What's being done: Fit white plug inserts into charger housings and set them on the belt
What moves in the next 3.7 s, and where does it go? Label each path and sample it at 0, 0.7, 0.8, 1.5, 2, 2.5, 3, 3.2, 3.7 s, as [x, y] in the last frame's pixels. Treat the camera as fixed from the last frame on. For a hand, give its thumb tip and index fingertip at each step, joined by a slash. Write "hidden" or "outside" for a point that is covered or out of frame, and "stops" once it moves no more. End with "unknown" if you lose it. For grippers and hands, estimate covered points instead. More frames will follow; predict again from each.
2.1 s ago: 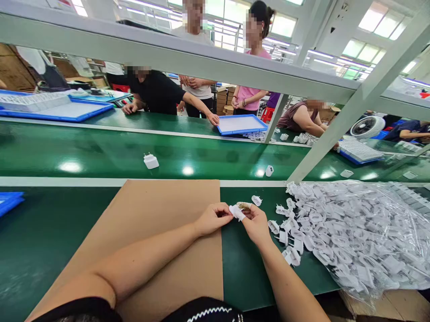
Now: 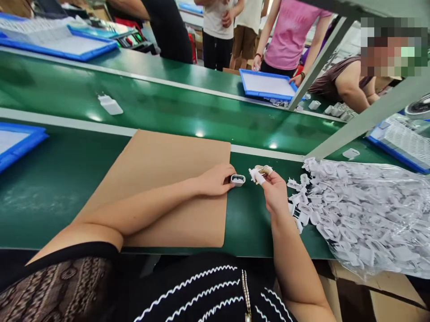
white plug insert: [256, 175] [201, 166] [204, 168] [211, 191] [230, 126] [203, 104] stops
white charger housing: [238, 180] [210, 172] [209, 173] [208, 189] [228, 130] [203, 111] stops
white plug insert: [269, 171] [269, 171] [269, 171] [269, 171] [263, 172] [256, 173] [249, 172] [252, 178] [250, 177]
left hand: [234, 185]/[235, 182] [241, 186]/[240, 182] [241, 186]/[239, 182] [243, 188]/[242, 176] [230, 136]/[229, 131] [235, 141]/[231, 141] [248, 174]/[245, 171] [250, 178]/[248, 171] [247, 177]/[244, 179]
right hand: [254, 174]/[255, 167] [247, 182]/[237, 174] [248, 183]/[238, 176] [247, 181]/[242, 174] [260, 179]/[259, 167] [260, 179]/[255, 169] [248, 178]/[254, 161] [250, 173]/[254, 167] [248, 174]/[252, 168]

